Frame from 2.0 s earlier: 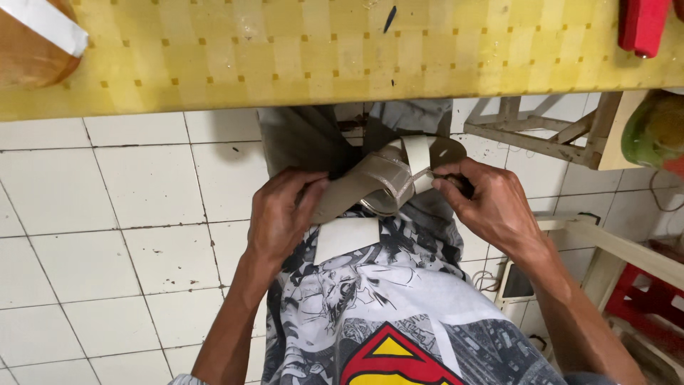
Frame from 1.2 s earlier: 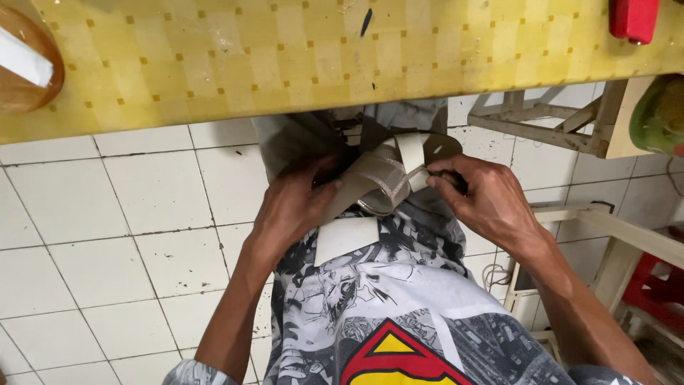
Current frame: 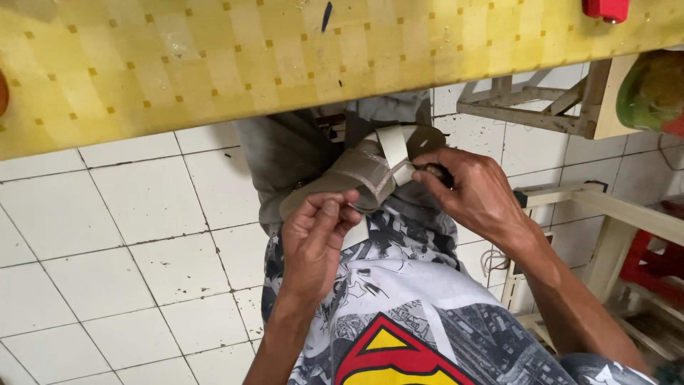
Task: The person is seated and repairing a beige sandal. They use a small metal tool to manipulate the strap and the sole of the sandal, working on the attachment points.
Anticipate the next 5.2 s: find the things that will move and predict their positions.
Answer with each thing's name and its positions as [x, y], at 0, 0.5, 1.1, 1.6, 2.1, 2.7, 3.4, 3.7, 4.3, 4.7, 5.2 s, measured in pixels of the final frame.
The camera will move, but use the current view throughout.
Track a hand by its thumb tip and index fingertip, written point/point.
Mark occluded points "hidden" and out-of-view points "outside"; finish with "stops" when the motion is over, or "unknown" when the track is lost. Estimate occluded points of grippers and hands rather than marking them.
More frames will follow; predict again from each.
wooden-handled metal awl: [436, 172] [439, 169] [438, 165] [435, 167] hidden hidden hidden [423, 161] [432, 164] [436, 165] [473, 156]
left hand: [332, 204]/[341, 198] [366, 187]/[378, 199] [371, 177]/[381, 196] [373, 183]/[380, 199] [377, 187]/[381, 203] [377, 187]/[385, 201] [373, 185]/[385, 200] [366, 191]/[374, 192] [356, 186]/[361, 186] [356, 188]/[357, 196] [349, 186]/[356, 186]
right hand: [419, 176]/[416, 165] [421, 173]/[417, 160] [418, 175]/[412, 162] [416, 177]/[410, 163] [410, 168]/[422, 175] [421, 168]/[429, 176] [420, 165]/[429, 173] [433, 169]/[435, 173] [443, 171]/[441, 178] [424, 174]/[425, 180] [454, 147]/[450, 160]

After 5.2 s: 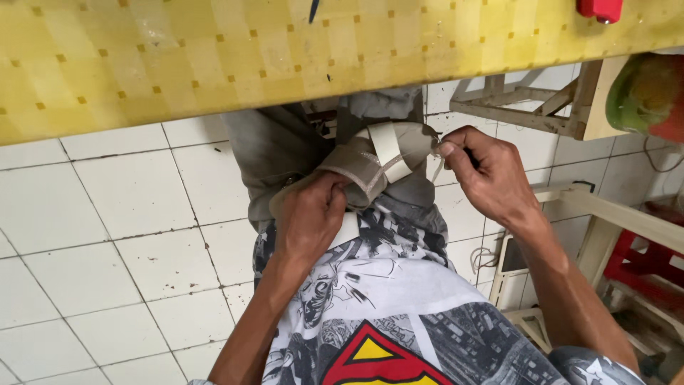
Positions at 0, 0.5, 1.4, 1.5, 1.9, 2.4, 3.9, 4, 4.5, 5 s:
beige sandal with white strap: [357, 167] [358, 166] [358, 166] [358, 167] [355, 166] [364, 166] [355, 165] [354, 164] [351, 171] [337, 164]
wooden-handled metal awl: [466, 156] [468, 160] [449, 155] [442, 158] [425, 161] [538, 96] [433, 155] [433, 155] [439, 163] [405, 211]
left hand: [340, 184]/[348, 184] [334, 187]/[345, 181] [342, 186]/[349, 182] [343, 186]/[350, 182] [336, 184]/[345, 182] [299, 217]/[304, 214] [320, 176]/[316, 184] [319, 177]/[316, 185] [352, 182]/[365, 180] [353, 161]/[349, 149]
right hand: [446, 147]/[442, 160] [449, 164]/[453, 149] [435, 172]/[463, 189] [443, 174]/[461, 179] [411, 175]/[422, 172] [526, 88]/[530, 103] [406, 155]/[408, 152] [404, 155]/[407, 153] [410, 163]/[414, 157] [375, 213]/[382, 199]

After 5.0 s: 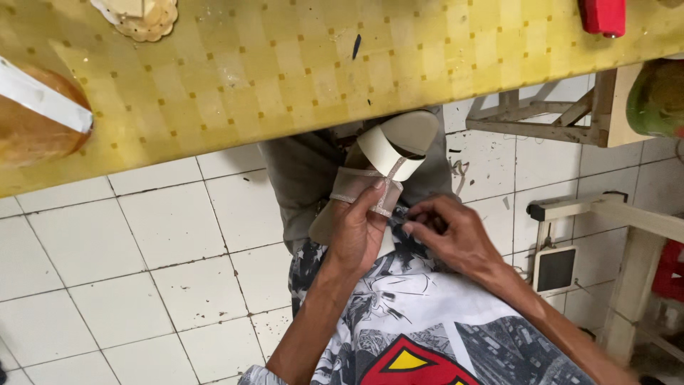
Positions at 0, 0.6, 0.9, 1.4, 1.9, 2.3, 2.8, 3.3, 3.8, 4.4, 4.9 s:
beige sandal with white strap: [373, 180] [367, 182] [375, 186] [387, 192] [384, 190] [386, 189] [386, 183] [385, 175] [378, 177] stops
wooden-handled metal awl: [436, 222] [440, 237] [451, 228] [473, 211] hidden hidden hidden hidden [469, 176] [450, 195] [450, 194]
white tapered flat block: [385, 242] [394, 249] [478, 197] [436, 197] [474, 157] [467, 155] [463, 146] [454, 135] [437, 141] [442, 140] [443, 140]
left hand: [386, 177]/[381, 167] [380, 182]/[378, 170] [391, 190]/[393, 181] [436, 191]/[423, 180] [414, 188]/[413, 186] [414, 186]/[410, 181] [432, 175]/[419, 175] [422, 166]/[420, 171] [422, 157]/[415, 165] stops
right hand: [407, 226]/[412, 212] [421, 257]/[417, 244] [507, 213]/[510, 201] [438, 210]/[444, 193] [474, 171]/[487, 165] [465, 167]/[476, 160] [461, 161]/[467, 158] [458, 142]/[475, 133] [466, 181]/[460, 171] [433, 197]/[435, 179] [434, 193]/[438, 178]

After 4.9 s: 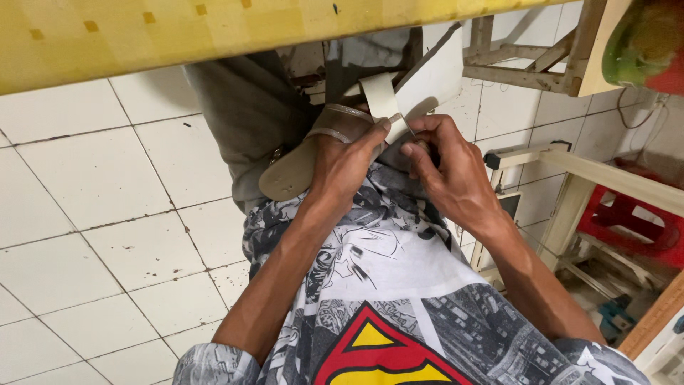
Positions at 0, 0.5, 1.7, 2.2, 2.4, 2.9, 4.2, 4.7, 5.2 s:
wooden-handled metal awl: [426, 148] [435, 143] [436, 143] [438, 144] [439, 144] [440, 145] [437, 127] [434, 126] [427, 119]
white tapered flat block: [433, 78] [432, 75] [432, 75] [432, 75] [432, 75] [432, 74] [426, 76] [425, 65] [422, 60]
left hand: [396, 107]/[388, 110] [389, 110]/[383, 117] [397, 105]/[390, 112] [394, 103]/[390, 111] [393, 107]/[388, 114] [392, 107]/[387, 113] [380, 112]/[383, 110] [380, 110]/[377, 107] [378, 106]/[380, 106]
right hand: [408, 146]/[413, 127] [418, 144]/[430, 135] [411, 135]/[408, 117] [415, 131]/[406, 117] [417, 132]/[406, 118] [418, 131]/[406, 118] [413, 126]/[400, 118] [417, 128]/[416, 108] [391, 121]/[397, 105]

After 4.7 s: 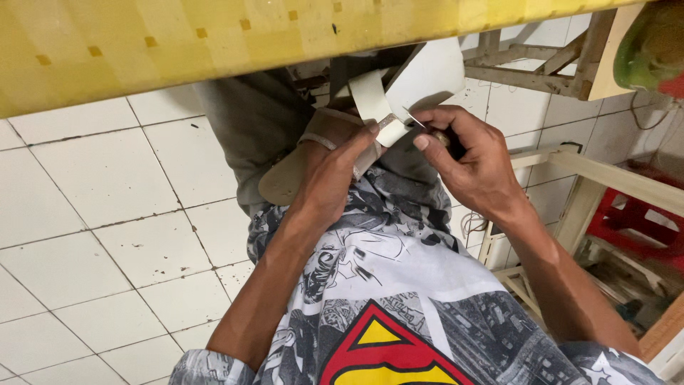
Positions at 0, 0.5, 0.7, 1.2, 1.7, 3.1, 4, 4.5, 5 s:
wooden-handled metal awl: [437, 136] [425, 130] [424, 133] [422, 142] [437, 145] [428, 146] [429, 146] [430, 144] [403, 136]
left hand: [383, 120]/[381, 115] [381, 117]/[383, 115] [381, 117]/[387, 117] [379, 118]/[382, 129] [379, 116]/[385, 124] [385, 113]/[386, 125] [379, 117]/[385, 121] [377, 134]/[385, 119] [371, 139]/[377, 119]
right hand: [420, 137]/[420, 117] [394, 130]/[400, 114] [394, 124]/[399, 117] [397, 139]/[402, 132] [415, 136]/[411, 123] [407, 135]/[398, 119] [408, 135]/[398, 117] [413, 136]/[407, 128] [414, 125]/[407, 137]

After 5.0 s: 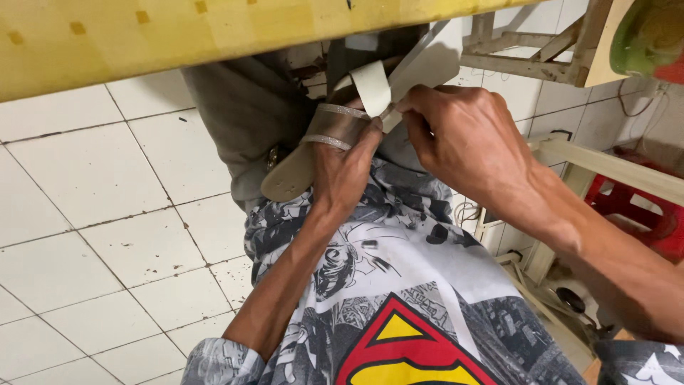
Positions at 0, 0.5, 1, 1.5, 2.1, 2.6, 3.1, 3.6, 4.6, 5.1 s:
beige sandal with white strap: [338, 125] [336, 123] [335, 122] [349, 129] [352, 128] [353, 128] [361, 127] [361, 127] [353, 125] [364, 125]
wooden-handled metal awl: [417, 120] [402, 109] [431, 125] [466, 144] [466, 144] [466, 144] [466, 144] [466, 144] [478, 119] [477, 113]
white tapered flat block: [430, 62] [423, 53] [424, 52] [443, 71] [447, 76] [451, 74] [638, 174] outside outside outside
left hand: [376, 125]/[382, 105] [373, 121]/[371, 103] [367, 118]/[372, 96] [391, 131]/[386, 99] [406, 127]/[393, 116] [411, 126]/[400, 121] [379, 224]/[337, 147] [191, 46]/[95, 67] [340, 153]/[341, 170] [325, 166]/[319, 164]
right hand: [421, 110]/[413, 123] [411, 102]/[390, 104] [403, 116]/[404, 117] [452, 82]/[479, 35] [415, 112]/[473, 57] [420, 91]/[467, 47] [652, 189]/[683, 171] [434, 120]/[464, 65] [446, 128]/[441, 105] [446, 126]/[446, 108]

